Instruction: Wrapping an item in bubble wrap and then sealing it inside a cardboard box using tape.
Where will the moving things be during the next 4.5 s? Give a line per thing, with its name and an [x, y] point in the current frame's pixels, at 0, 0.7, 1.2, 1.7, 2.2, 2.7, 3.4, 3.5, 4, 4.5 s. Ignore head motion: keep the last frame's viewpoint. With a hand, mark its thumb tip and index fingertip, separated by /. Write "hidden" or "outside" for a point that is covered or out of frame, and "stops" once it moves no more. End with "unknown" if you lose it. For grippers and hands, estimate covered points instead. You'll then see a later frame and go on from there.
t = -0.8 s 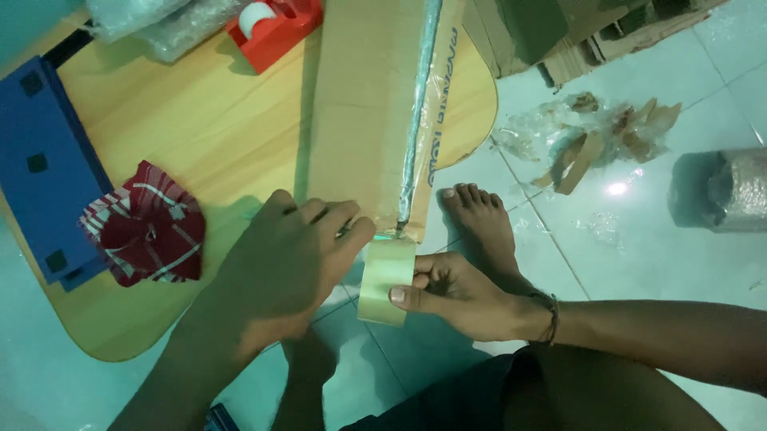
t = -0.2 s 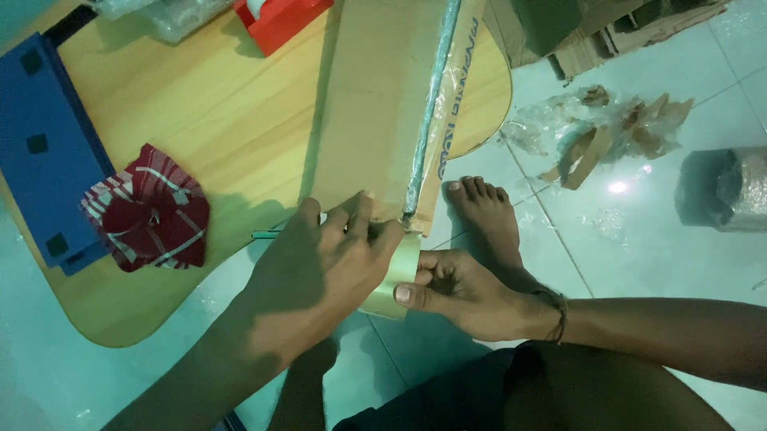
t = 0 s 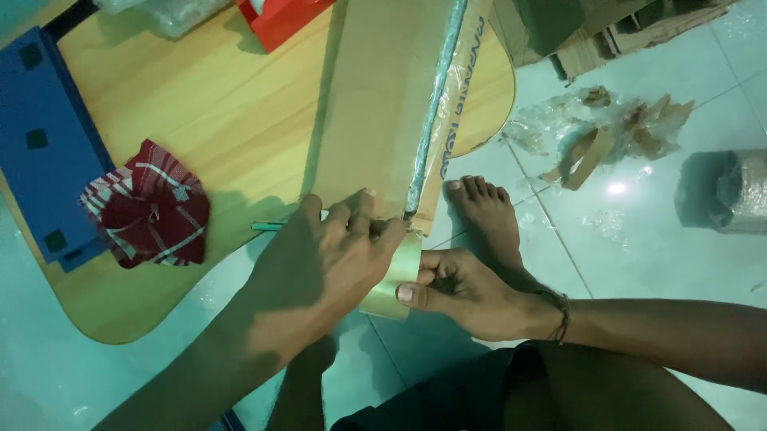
roll of clear packing tape: [395, 278] [393, 276] [394, 270] [398, 303] [394, 269] [398, 305] [393, 271] [392, 274] [384, 286] [385, 299]
green utility knife: [273, 226] [261, 222] [221, 234] [278, 230] hidden hidden [314, 216] [316, 210] [392, 193] [398, 200]
left hand: [353, 241]/[377, 215] [344, 238]/[354, 220] [312, 254]/[328, 233] [372, 246]/[386, 224] [313, 262]/[330, 227] [384, 245]/[388, 235] [268, 270]/[284, 218] [291, 249]/[296, 206] [386, 224]/[404, 187] [391, 214]/[399, 185]
right hand: [406, 298]/[389, 294] [405, 300]/[403, 305] [409, 298]/[400, 298] [406, 299]/[402, 299] [407, 297]/[402, 299] [407, 299]/[410, 300] [406, 305]/[400, 305] [406, 308]/[395, 305] [402, 324]/[401, 321] [407, 338]/[406, 330]

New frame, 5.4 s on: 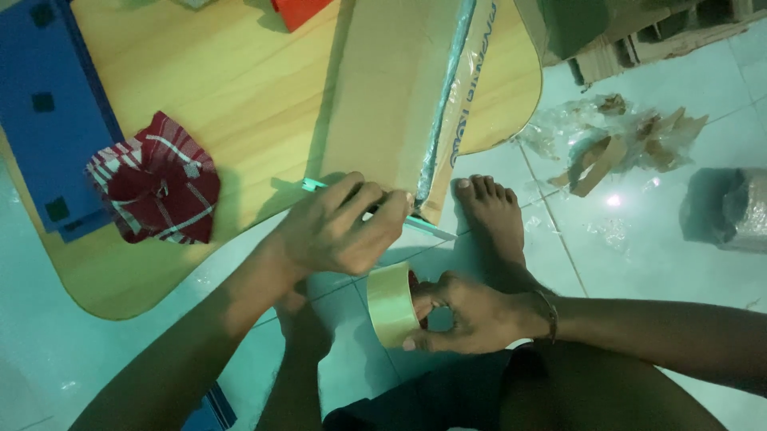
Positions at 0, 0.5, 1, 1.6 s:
roll of clear packing tape: [393, 305] [392, 307] [387, 308] [274, 148]
green utility knife: [407, 218] [427, 221] [428, 230] [237, 97]
left hand: [393, 196]/[400, 198] [394, 216]/[424, 199] [410, 210]/[425, 201] [221, 137]/[230, 111]
right hand: [415, 346]/[411, 334] [412, 347]/[416, 340] [412, 352]/[413, 341] [290, 219]/[321, 191]

